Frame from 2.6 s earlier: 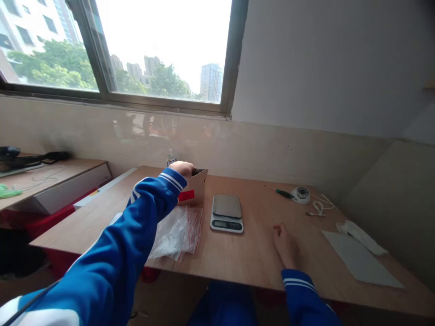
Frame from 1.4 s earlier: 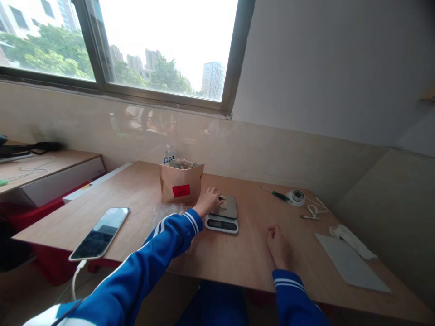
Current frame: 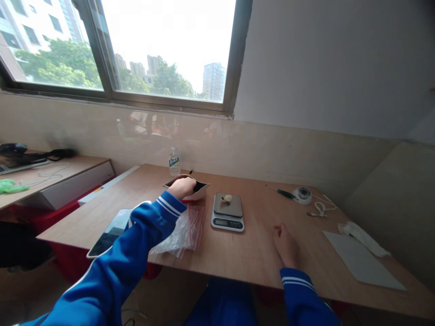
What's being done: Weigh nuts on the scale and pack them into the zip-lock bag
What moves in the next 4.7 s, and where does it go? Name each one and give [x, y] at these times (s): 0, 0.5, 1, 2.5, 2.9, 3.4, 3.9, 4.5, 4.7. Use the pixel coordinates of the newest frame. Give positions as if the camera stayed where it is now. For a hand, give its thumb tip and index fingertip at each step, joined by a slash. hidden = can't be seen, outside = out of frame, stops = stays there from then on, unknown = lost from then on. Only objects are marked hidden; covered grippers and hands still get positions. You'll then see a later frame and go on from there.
brown paper pouch with red label: [190, 192] [194, 190] [196, 188] [188, 202] stops
pale round nut with dark bits: hidden hidden hidden [216, 218] [235, 206] stops
brown elongated nut pieces: hidden hidden hidden hidden hidden hidden hidden [188, 234] [216, 220]
left hand: [194, 189]/[194, 190] [193, 181]/[194, 183] [198, 176]/[196, 176] [215, 218]/[215, 215] [187, 217]/[193, 211] [178, 220]/[181, 208] stops
right hand: [278, 229]/[276, 229] [278, 229]/[276, 229] [278, 229]/[276, 229] [214, 228]/[217, 214] [234, 206]/[239, 203] [202, 230]/[193, 221] [178, 225]/[176, 216] [188, 237]/[190, 229] [214, 222]/[215, 218]

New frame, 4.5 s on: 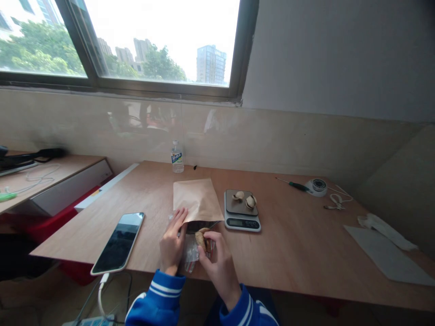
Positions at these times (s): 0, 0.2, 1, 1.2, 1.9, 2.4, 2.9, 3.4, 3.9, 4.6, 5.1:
brown paper pouch with red label: [196, 202] [197, 202] [197, 201] [198, 197] [195, 180] [196, 182] [196, 182] [196, 182] [197, 182] [205, 197] [201, 200]
brown elongated nut pieces: [202, 239] [231, 221] [237, 205] stops
pile of clear zip-lock bags: [190, 251] [190, 251] [190, 251] [190, 251] [190, 251] [190, 251] [196, 242] [200, 236] [205, 236] stops
left hand: [186, 224]/[187, 211] [187, 224]/[188, 211] [186, 223]/[189, 210] [185, 213]/[191, 203] [177, 157]/[181, 169] [192, 193]/[188, 192] unknown
right hand: [204, 245]/[205, 236] [232, 227]/[232, 221] [268, 235]/[261, 234] [266, 234]/[260, 234] [266, 234]/[259, 234] [266, 234]/[259, 234] [265, 235]/[258, 235] stops

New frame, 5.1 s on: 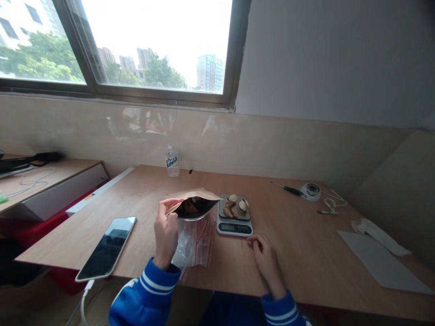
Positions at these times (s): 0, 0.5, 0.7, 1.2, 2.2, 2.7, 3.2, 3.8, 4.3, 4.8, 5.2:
brown paper pouch with red label: [192, 205] [185, 186] stops
pale round nut with dark bits: [243, 206] [243, 206] [243, 206] [243, 206] [243, 206] [243, 206] [243, 206] [243, 206] [245, 202] [248, 199] [230, 215]
brown elongated nut pieces: [228, 210] [228, 210] [228, 210] [228, 210] [228, 210] [228, 210] [230, 211] [227, 212] [201, 257] [197, 258] [201, 258]
clear zip-lock bag: hidden hidden hidden hidden [193, 238] [211, 227] [211, 242] [204, 246] [203, 251] stops
left hand: [174, 212]/[178, 202] [164, 177]/[158, 174] [182, 208]/[179, 201] [189, 215]/[190, 204] [195, 240]/[198, 235] [216, 238]/[216, 229] [203, 238]/[204, 234] [190, 242]/[194, 235] [186, 241]/[190, 238] [182, 244]/[187, 237] [180, 243]/[185, 239]
right hand: [254, 240]/[249, 243] [255, 239]/[249, 237] [254, 238]/[250, 235] [255, 237]/[250, 235] [256, 238]/[250, 238] [220, 249]/[217, 250] [230, 219]/[230, 210] [232, 215]/[229, 209] [236, 212]/[228, 206] [246, 203]/[249, 195] [242, 215]/[236, 201]

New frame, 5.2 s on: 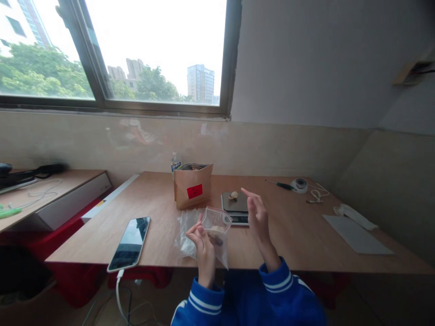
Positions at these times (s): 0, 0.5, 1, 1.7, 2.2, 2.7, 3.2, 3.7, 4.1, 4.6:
pale nut with dark bits: [233, 196] [231, 199] [245, 185] hidden hidden hidden hidden hidden hidden hidden
pale round nut with dark bits: [235, 205] [213, 228] [217, 227] hidden hidden hidden hidden hidden hidden hidden
clear zip-lock bag: [215, 235] [212, 235] [217, 234] [222, 237] [241, 245] [237, 247] [234, 250] [235, 250] [237, 251] [238, 253]
left hand: [199, 227]/[201, 227] [195, 229]/[196, 227] [199, 228]/[201, 225] [204, 232]/[206, 227] [221, 223]/[221, 223] [213, 229]/[213, 231] [208, 231]/[207, 229] [211, 231]/[210, 229] [214, 234]/[213, 232] [213, 237]/[212, 236]
right hand: [246, 201]/[240, 191] [232, 200]/[227, 197] [252, 184]/[251, 180] [232, 236]/[230, 223] [265, 228]/[255, 225] [263, 229]/[260, 232] [260, 233]/[254, 233] [263, 237]/[256, 236] [262, 242]/[257, 238] [262, 242]/[259, 239]

